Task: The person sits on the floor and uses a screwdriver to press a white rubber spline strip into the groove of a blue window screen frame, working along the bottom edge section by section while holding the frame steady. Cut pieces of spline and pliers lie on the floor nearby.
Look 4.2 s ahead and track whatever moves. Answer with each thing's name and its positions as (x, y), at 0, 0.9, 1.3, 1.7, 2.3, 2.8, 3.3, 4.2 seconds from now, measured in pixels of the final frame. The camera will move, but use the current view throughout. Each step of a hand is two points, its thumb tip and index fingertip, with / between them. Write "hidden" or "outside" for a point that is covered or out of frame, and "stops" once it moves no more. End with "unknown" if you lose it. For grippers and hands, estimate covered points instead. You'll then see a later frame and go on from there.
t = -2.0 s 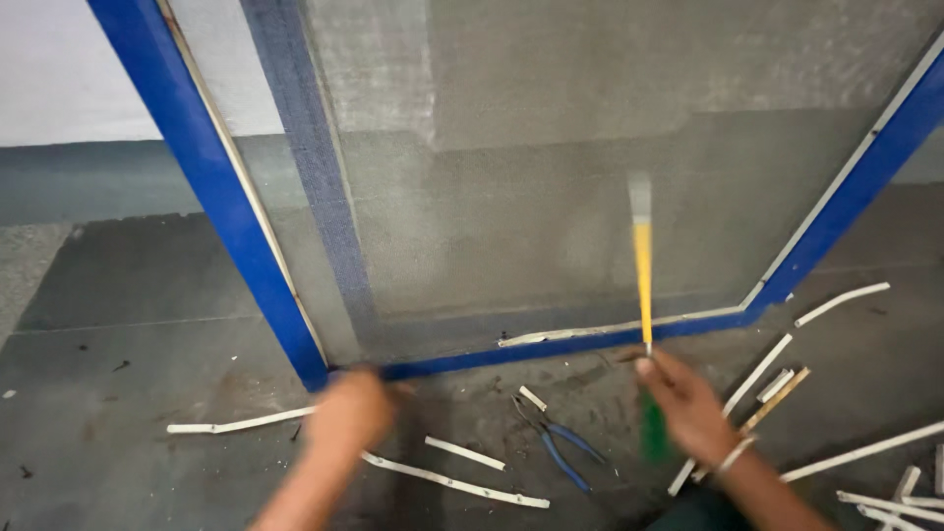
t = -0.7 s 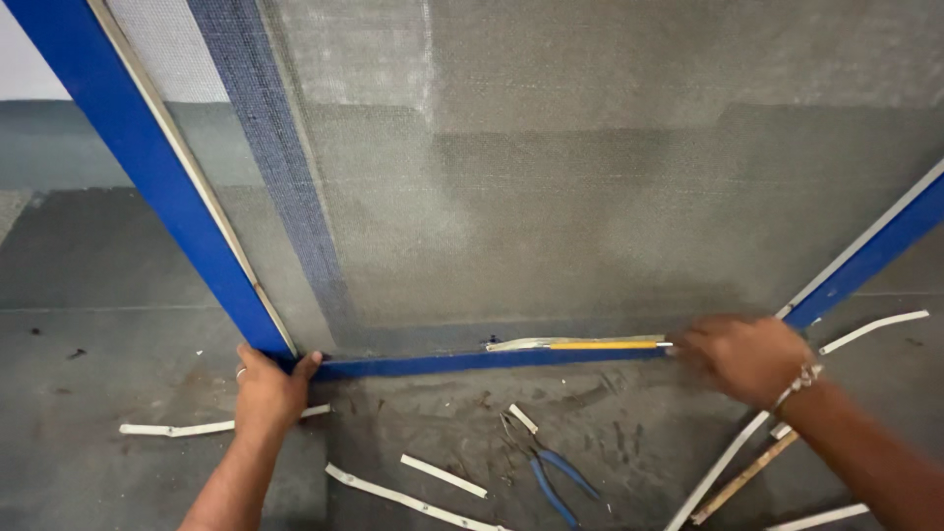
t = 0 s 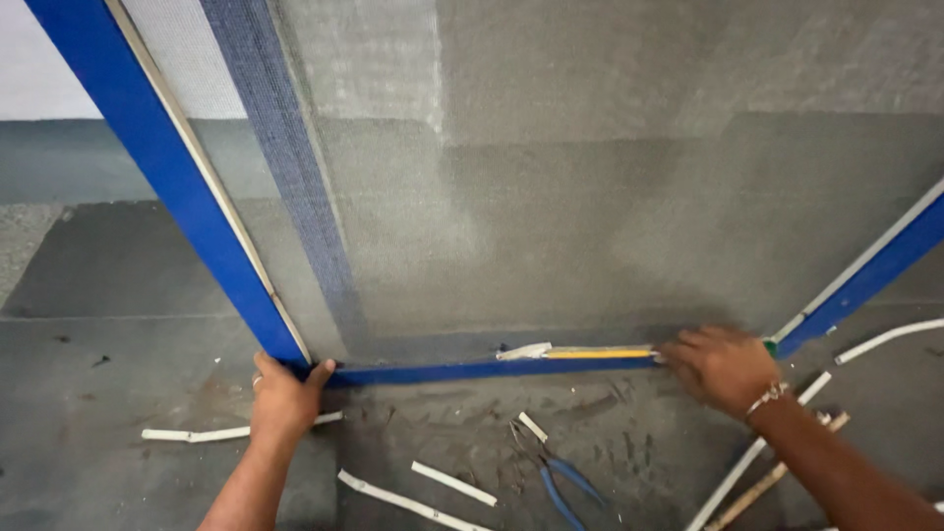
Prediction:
screwdriver with green handle and yellow shaft: (619, 353) (622, 337) (479, 232) (622, 298) (623, 341) (613, 349) (613, 351) (603, 353)
short white spline piece: (522, 353) (521, 339) (501, 354) (496, 345) (496, 345) (479, 353) stops
left hand: (332, 363)/(270, 357) (339, 356)/(270, 345) (338, 355)/(273, 345) (340, 358)/(281, 356) (480, 360)/(450, 361) (470, 349)/(455, 353) (466, 357)/(443, 356) (467, 355)/(445, 352)
right hand: (665, 362)/(659, 343) (664, 347)/(649, 327) (485, 321)/(499, 322) (661, 301)/(654, 288) (652, 348)/(646, 334) (641, 352)/(635, 338) (618, 368)/(643, 343) (687, 367)/(692, 336)

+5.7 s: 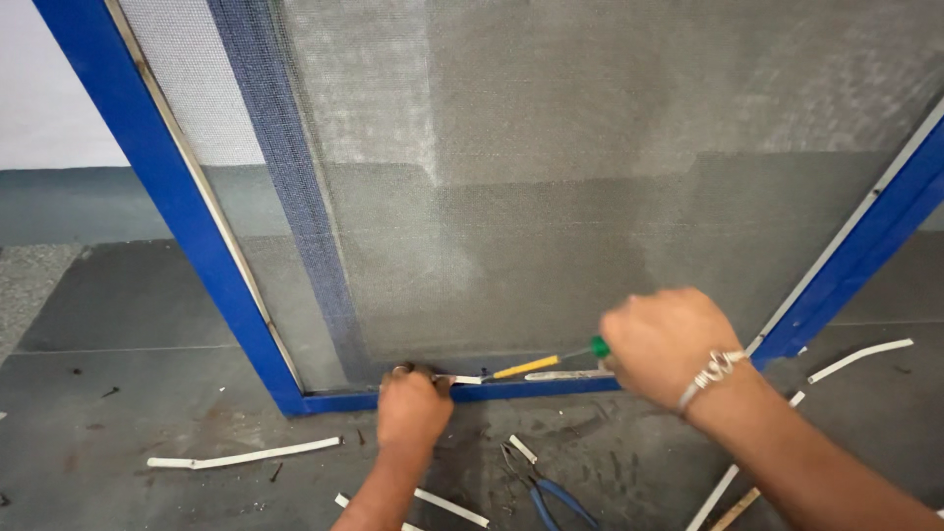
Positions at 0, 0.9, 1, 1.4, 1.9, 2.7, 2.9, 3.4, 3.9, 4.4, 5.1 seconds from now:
screwdriver with green handle and yellow shaft: (549, 361) (649, 341) (702, 317) (689, 395) (691, 416) (596, 351) (624, 362) (660, 459) (921, 377) (817, 334) (744, 338)
blue window screen frame: (509, 199) (509, 199) (509, 199) (509, 199) (509, 199) (509, 199) (509, 199) (509, 199) (527, 212) (529, 218) (440, 212)
short white spline piece: (460, 379) (444, 449) (440, 448) (424, 443) (405, 436) stops
medium white spline piece: (558, 376) (558, 376) (558, 376) (558, 376) (558, 376) (558, 376) (558, 376) (558, 376) (558, 376) (551, 379) (453, 381)
left hand: (447, 376)/(427, 378) (437, 406)/(424, 374) (458, 414)/(446, 383) (468, 429)/(465, 385) (473, 418)/(465, 388) (478, 415)/(470, 383) (479, 421)/(471, 377) (476, 424)/(466, 380) (526, 403)/(505, 375) (523, 384)/(512, 382) (421, 387)/(419, 381)
right hand: (619, 368)/(637, 356) (694, 382)/(712, 379) (695, 385)/(695, 382) (755, 487)/(757, 435) (776, 465)/(748, 425) (628, 334)/(651, 332) (678, 349)/(684, 346) (710, 511)/(695, 488) (788, 388)/(779, 394) (746, 359)/(771, 351) (670, 368)/(680, 355)

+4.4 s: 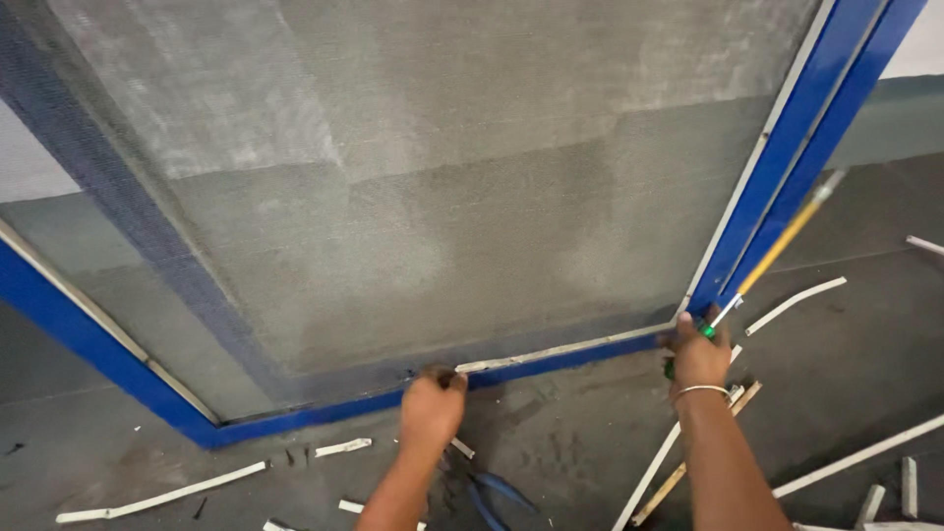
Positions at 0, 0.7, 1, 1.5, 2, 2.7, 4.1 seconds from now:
screwdriver with green handle and yellow shaft: (749, 282) (679, 295) (668, 300) (668, 297) (645, 296) (638, 286) (624, 364)
blue window screen frame: (413, 204) (327, 208) (323, 210) (318, 213) (323, 212) (310, 205) (270, 234)
medium white spline piece: (490, 364) (392, 380) (385, 380) (383, 383) (376, 383) (396, 368) (426, 448)
left hand: (462, 373)/(454, 372) (360, 391)/(360, 385) (352, 390)/(353, 382) (360, 397)/(332, 403) (398, 383)/(331, 401) (405, 372)/(376, 365) (411, 489)/(392, 422)
right hand: (684, 316)/(709, 304) (611, 336)/(622, 321) (601, 345)/(616, 328) (604, 339)/(613, 331) (591, 339)/(596, 332) (586, 337)/(599, 325) (609, 358)/(582, 348)

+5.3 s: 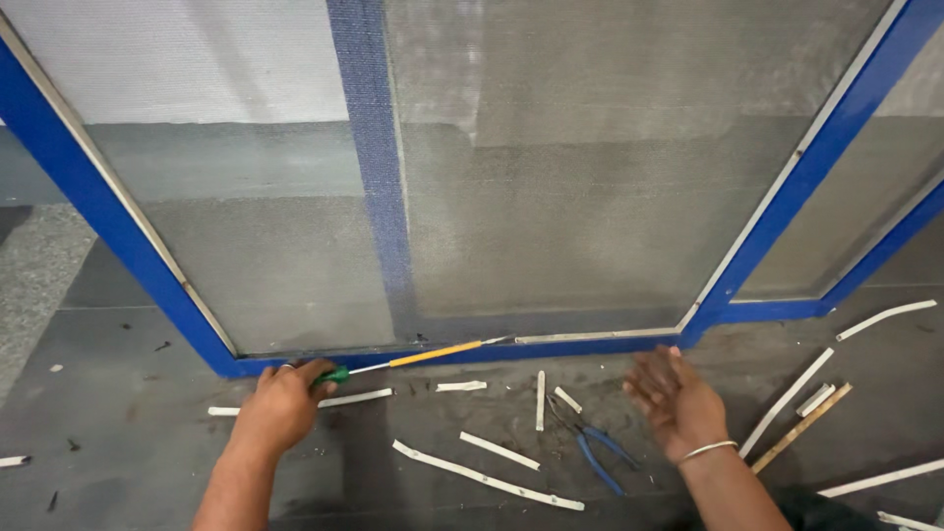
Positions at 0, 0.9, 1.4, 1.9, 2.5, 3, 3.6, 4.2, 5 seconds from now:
screwdriver with green handle and yellow shaft: (401, 361) (402, 362) (399, 351) (397, 347) (399, 352) (401, 351) (402, 349) (402, 333) (408, 342)
left hand: (332, 383)/(327, 364) (331, 384)/(329, 370) (327, 355)/(316, 337) (289, 325)/(304, 338) (303, 335)/(275, 363) (310, 338)/(277, 360) (317, 327)/(274, 345) (324, 309)/(263, 320) (326, 320)/(288, 340)
right hand: (675, 352)/(655, 347) (698, 342)/(685, 339) (717, 337)/(721, 337) (692, 324)/(705, 316) (664, 335)/(717, 322) (658, 340)/(724, 319) (660, 344)/(719, 320) stops

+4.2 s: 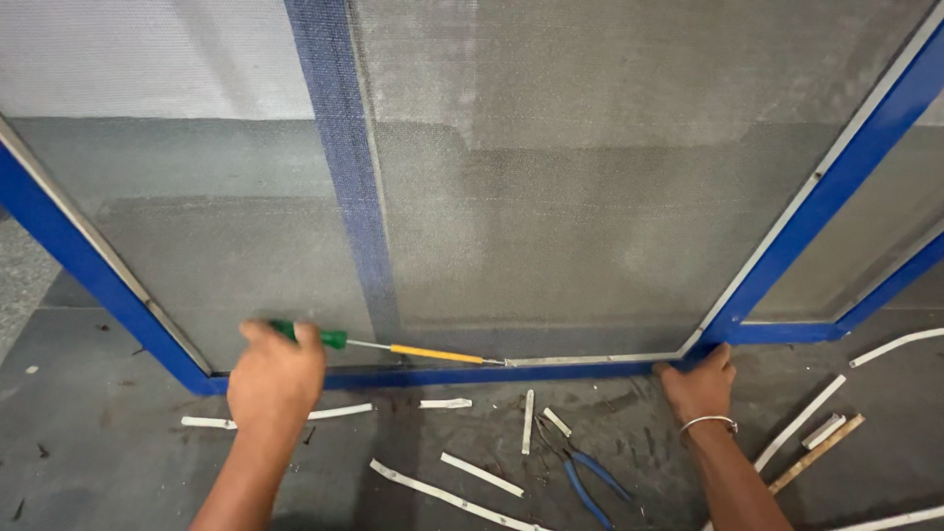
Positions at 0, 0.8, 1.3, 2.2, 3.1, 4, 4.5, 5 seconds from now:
screwdriver with green handle and yellow shaft: (386, 348) (395, 355) (399, 369) (493, 270) (762, 221) (778, 234) (801, 204) (526, 379)
longer white spline piece: (549, 360) (549, 360) (549, 360) (585, 346) (594, 328) (602, 334) (598, 331) (616, 328)
left hand: (304, 323)/(241, 331) (308, 332)/(270, 351) (307, 353)/(278, 374) (440, 195)/(391, 203) (889, 132)/(829, 82) (824, 254)/(813, 241) (834, 232)/(807, 208) (516, 394)/(524, 387)
right hand: (658, 365)/(728, 344) (658, 366)/(722, 345) (658, 362)/(725, 342) (656, 354)/(713, 334) (604, 334)/(620, 341) (613, 340)/(625, 342) (608, 337)/(617, 333) (627, 331)/(636, 333)

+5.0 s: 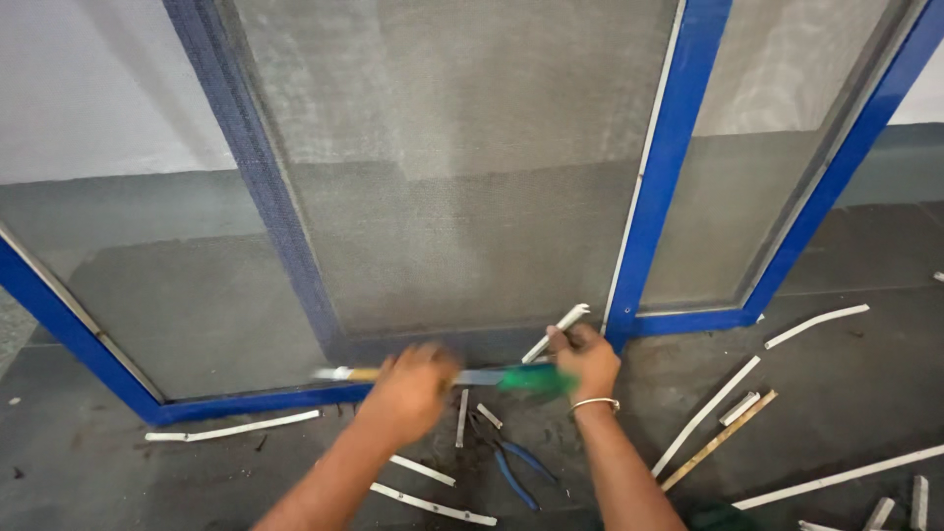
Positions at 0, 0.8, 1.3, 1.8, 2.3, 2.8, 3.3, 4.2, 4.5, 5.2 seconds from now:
screwdriver with green handle and yellow shaft: (450, 378) (414, 443) (341, 393) (401, 387) (415, 382) (417, 373) (414, 379) (424, 377) (425, 373) (430, 360)
blue window screen frame: (361, 195) (361, 195) (361, 195) (361, 195) (361, 195) (361, 195) (361, 195) (361, 195) (375, 210) (374, 208)
longer white spline piece: (555, 333) (556, 338) hidden hidden hidden hidden (368, 490) stops
left hand: (439, 391)/(450, 385) (405, 439)/(407, 444) (391, 395)/(394, 384) (422, 373)/(422, 372) (439, 371)/(440, 373) (440, 364)/(446, 378) (329, 382)/(301, 388) (350, 368)/(319, 389) (342, 367)/(314, 386) (357, 342)/(326, 358)
right hand: (553, 332)/(564, 333) (561, 336)/(566, 323) (540, 358)/(559, 343) (628, 328)/(645, 323) (622, 329)/(636, 326) stops

